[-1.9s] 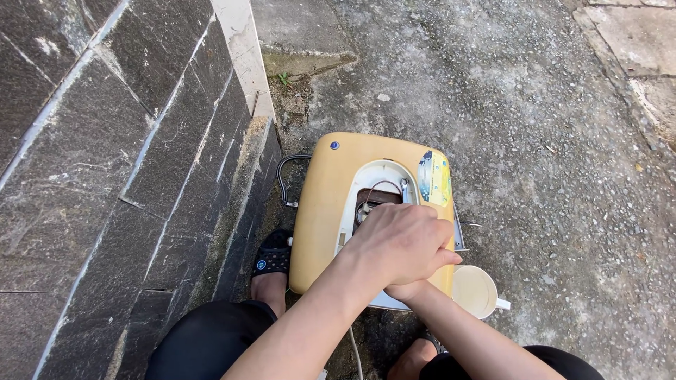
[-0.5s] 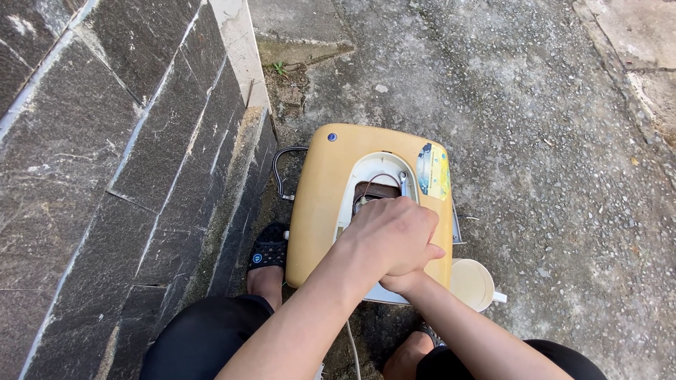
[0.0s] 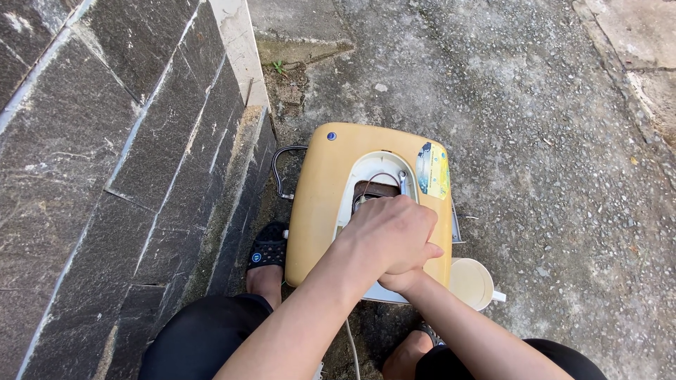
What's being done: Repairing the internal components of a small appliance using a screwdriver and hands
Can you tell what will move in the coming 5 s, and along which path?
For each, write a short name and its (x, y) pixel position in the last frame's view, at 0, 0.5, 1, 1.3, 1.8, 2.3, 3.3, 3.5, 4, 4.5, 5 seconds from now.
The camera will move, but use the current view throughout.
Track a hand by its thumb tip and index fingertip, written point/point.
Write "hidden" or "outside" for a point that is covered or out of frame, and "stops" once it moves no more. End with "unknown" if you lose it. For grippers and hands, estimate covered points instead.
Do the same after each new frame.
left hand: (433, 246)/(411, 243) (430, 243)/(409, 241) (427, 244)/(404, 242) (423, 244)/(401, 242) (420, 243)/(401, 244) (419, 247)/(400, 242) (437, 238)/(415, 237) (475, 230)/(448, 231) (426, 253)/(415, 235) (395, 260)/(404, 243) (393, 258)/(403, 242)
right hand: (372, 268)/(373, 259) (371, 270)/(372, 262) (369, 269)/(372, 260) (366, 268)/(370, 258) (365, 263)/(370, 254) (363, 260)/(369, 251) (361, 250)/(369, 241) (341, 236)/(352, 224) (342, 232)/(355, 220) (348, 230)/(358, 222) (338, 255)/(348, 227)

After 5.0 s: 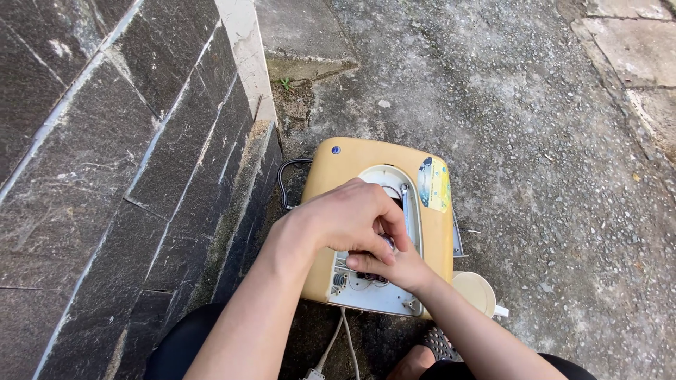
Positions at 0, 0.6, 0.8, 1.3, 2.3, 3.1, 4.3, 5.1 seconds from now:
screwdriver with grey and blue handle: (388, 244) (386, 250) (390, 255) (387, 256) (363, 271) (369, 267) (373, 261) (387, 224)
left hand: (394, 263)/(403, 249) (387, 271)/(401, 251) (387, 274)/(403, 257) (386, 283)/(403, 257) (398, 275)/(405, 259) (402, 294)/(409, 268) (372, 276)/(365, 253) (371, 246)/(372, 221)
right hand: (341, 263)/(351, 236) (340, 246)/(351, 233) (349, 248)/(367, 226) (340, 280)/(360, 274) (324, 290)/(341, 278) (335, 255)/(364, 225) (333, 282)/(352, 279) (349, 244)/(357, 236)

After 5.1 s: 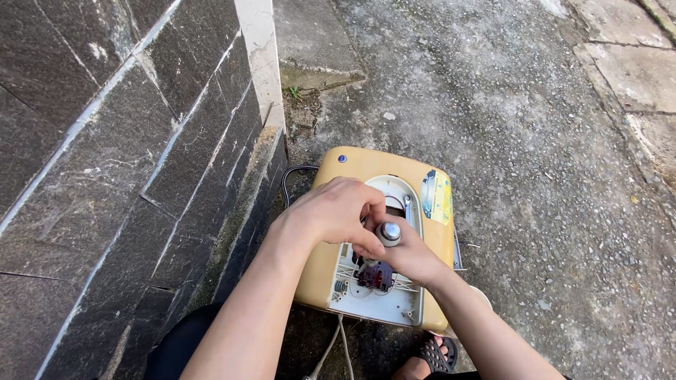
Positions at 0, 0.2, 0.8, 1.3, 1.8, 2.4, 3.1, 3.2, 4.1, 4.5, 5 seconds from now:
screwdriver with grey and blue handle: (390, 233) (383, 234) (380, 240) (382, 231) (384, 241) (397, 222) (393, 156) stops
dark purple thermostat block: (375, 277) (375, 277) (367, 275) (367, 273) (366, 274) (365, 276) (381, 256) (379, 255) (379, 256) (380, 259) (380, 262)
left hand: (375, 254)/(376, 230) (387, 258)/(397, 243) (391, 266)/(385, 240) (378, 259)/(388, 245) (382, 269)/(392, 244) (400, 246)/(389, 227) (413, 178)/(392, 180) (410, 178)/(389, 179) (412, 178)/(391, 182) stops
right hand: (352, 252)/(360, 244) (347, 261)/(362, 243) (358, 290)/(367, 281) (361, 283)/(366, 282) (359, 277)/(372, 263) (361, 257)/(382, 265) (369, 286)/(358, 271) (369, 284)/(367, 281) (361, 277)/(368, 286) (357, 287)/(360, 280) (353, 293)/(366, 291)

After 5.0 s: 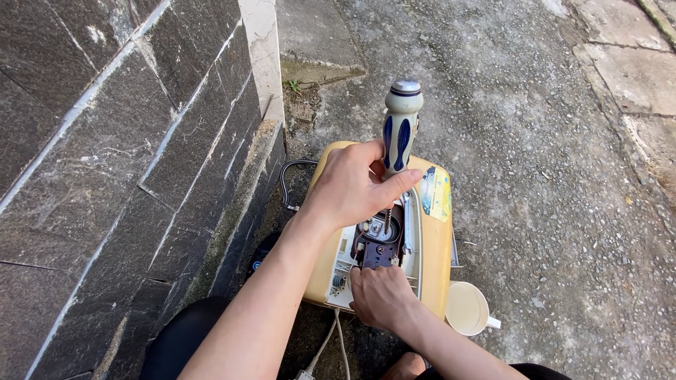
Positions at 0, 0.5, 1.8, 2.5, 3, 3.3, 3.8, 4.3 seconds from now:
screwdriver with grey and blue handle: (397, 152) (399, 154) (400, 171) (451, 242) (438, 251) (432, 253) (432, 256) (433, 262)
left hand: (416, 176)/(396, 180) (418, 177)/(396, 181) (417, 192)/(399, 197) (450, 269)/(421, 262) (436, 275)/(406, 271) (421, 277)/(400, 270) (425, 275)/(405, 265) (420, 281)/(402, 270)
right hand: (352, 287)/(364, 286) (350, 285)/(369, 279) (389, 285)/(396, 276) (451, 271)/(435, 230) (440, 279)/(425, 239) (433, 279)/(417, 241) (435, 283)/(417, 242) (441, 290)/(418, 249)

